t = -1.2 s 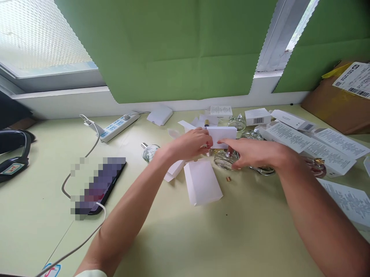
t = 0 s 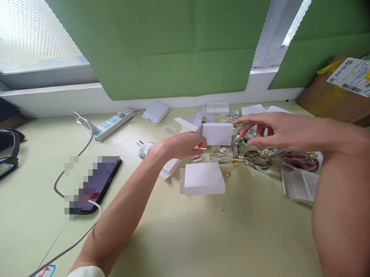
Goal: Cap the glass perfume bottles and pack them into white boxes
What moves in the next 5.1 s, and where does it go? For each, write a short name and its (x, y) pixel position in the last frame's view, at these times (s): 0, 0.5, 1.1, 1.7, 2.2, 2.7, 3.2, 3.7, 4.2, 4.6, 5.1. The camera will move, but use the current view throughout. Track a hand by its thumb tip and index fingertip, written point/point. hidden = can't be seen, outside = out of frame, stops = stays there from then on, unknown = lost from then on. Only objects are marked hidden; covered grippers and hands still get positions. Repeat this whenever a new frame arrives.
plain white box: (217, 134) (217, 135) (215, 131) (166, 108) (167, 114) (168, 122) stops
folded white cardboard insert: (183, 126) (183, 126) (183, 126) (183, 126) (183, 126) (177, 131) (172, 135) stops
left hand: (203, 150)/(204, 150) (209, 134)/(210, 127) (210, 142)/(206, 120) (169, 114)/(155, 105) (180, 112)/(179, 104) (202, 137)/(205, 137) (199, 142)/(202, 143) (210, 137)/(211, 136) (221, 146)/(223, 147) stops
right hand: (250, 141)/(234, 124) (268, 107)/(264, 101) (257, 109)/(253, 106) (247, 115)/(243, 110) (246, 116)/(242, 111) (248, 115)/(243, 111) (245, 124)/(237, 118) (235, 159)/(222, 145) (231, 157)/(224, 151) (226, 157)/(221, 150) (227, 157)/(222, 150)

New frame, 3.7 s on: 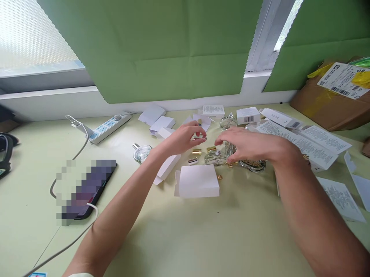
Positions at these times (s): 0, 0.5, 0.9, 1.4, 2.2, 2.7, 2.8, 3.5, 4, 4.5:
left hand: (205, 139)/(206, 139) (215, 149)/(217, 150) (214, 151)/(218, 151) (214, 150)/(218, 152) (212, 148)/(215, 152) (212, 149)/(213, 152) (212, 148)/(214, 152) (211, 148)/(217, 152) (211, 148)/(217, 152) (212, 148)/(215, 152)
right hand: (229, 161)/(217, 147) (225, 160)/(219, 153) (221, 159)/(216, 152) stops

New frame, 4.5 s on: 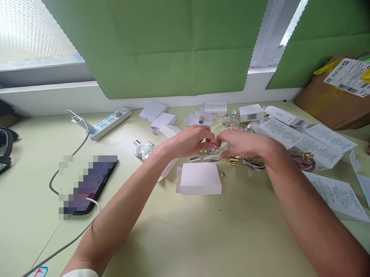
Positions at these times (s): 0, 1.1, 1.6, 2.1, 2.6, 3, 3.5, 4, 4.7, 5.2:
clear glass perfume bottle: (211, 155) (211, 156) (211, 155) (211, 155) (209, 155) (208, 155) (206, 155) stops
silver bottle cap: (194, 158) (194, 158) (194, 158) (194, 158) (193, 151) (191, 145) (189, 136) (198, 140) (186, 145) (199, 139)
left hand: (214, 146)/(217, 149) (215, 146)/(211, 150) (213, 146)/(214, 150) (212, 146)/(218, 148) (196, 162)/(194, 158) (192, 162)/(193, 162) (190, 144)/(194, 137) (198, 146)/(200, 142) (186, 150)/(187, 146) (198, 141)/(195, 138)

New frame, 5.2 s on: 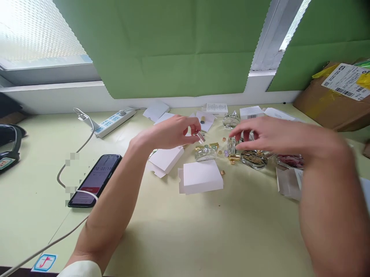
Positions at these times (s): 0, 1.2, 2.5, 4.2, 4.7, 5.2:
perfume carton with white flower picture: (291, 183) (291, 183) (291, 183) (291, 183) (328, 199) (309, 198)
left hand: (200, 139)/(197, 137) (226, 124)/(227, 122) (228, 131)/(227, 140) (216, 193)/(224, 189) (224, 198)/(227, 190) (241, 212)/(241, 202)
right hand: (238, 146)/(233, 141) (212, 157)/(209, 153) (209, 156)/(210, 156) unknown

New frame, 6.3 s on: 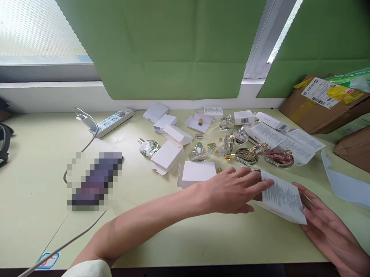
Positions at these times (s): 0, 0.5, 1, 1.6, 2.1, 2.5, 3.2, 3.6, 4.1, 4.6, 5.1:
perfume carton with white flower picture: (280, 196) (271, 197) (258, 204) (257, 201) (255, 201) (257, 205) (260, 201) (255, 190) (247, 185) stops
perfume carton with white flower picture: (266, 135) (266, 135) (266, 135) (266, 135) (266, 135) (266, 135) (266, 135) (262, 127) (256, 113) (245, 88) (234, 93)
left hand: (257, 209)/(273, 182) (271, 205)/(256, 184) (265, 183)/(240, 186) (253, 176)/(238, 180) (249, 176)/(236, 180) (249, 179)/(234, 183) (262, 204)/(260, 184) (254, 198)/(262, 190) (266, 164)/(268, 150) (228, 108)/(228, 98) (222, 108)/(218, 91)
right hand: (303, 208)/(294, 186) (289, 215)/(284, 195) unknown

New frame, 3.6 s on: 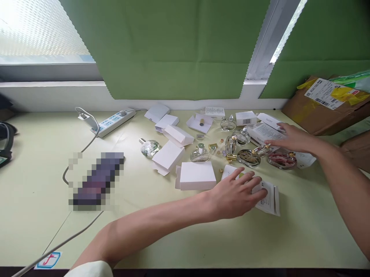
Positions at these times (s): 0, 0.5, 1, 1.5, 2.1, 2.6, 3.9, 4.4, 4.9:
perfume carton with white flower picture: (257, 192) (249, 187) stops
perfume carton with white flower picture: (263, 128) (255, 113) (243, 88) (231, 94) (245, 86) (238, 92) (288, 111) stops
perfume carton with red flower picture: (246, 118) (246, 118) (246, 118) (246, 118) (246, 118) (246, 118) (246, 118) (246, 118) (245, 95)
left hand: (256, 200)/(264, 192) (269, 166)/(271, 151) (230, 109)/(230, 99) (225, 109)/(220, 91) (226, 111)/(218, 107) (212, 111)/(218, 111) (195, 114)/(199, 110) (193, 113)/(197, 111) (194, 110)/(200, 107)

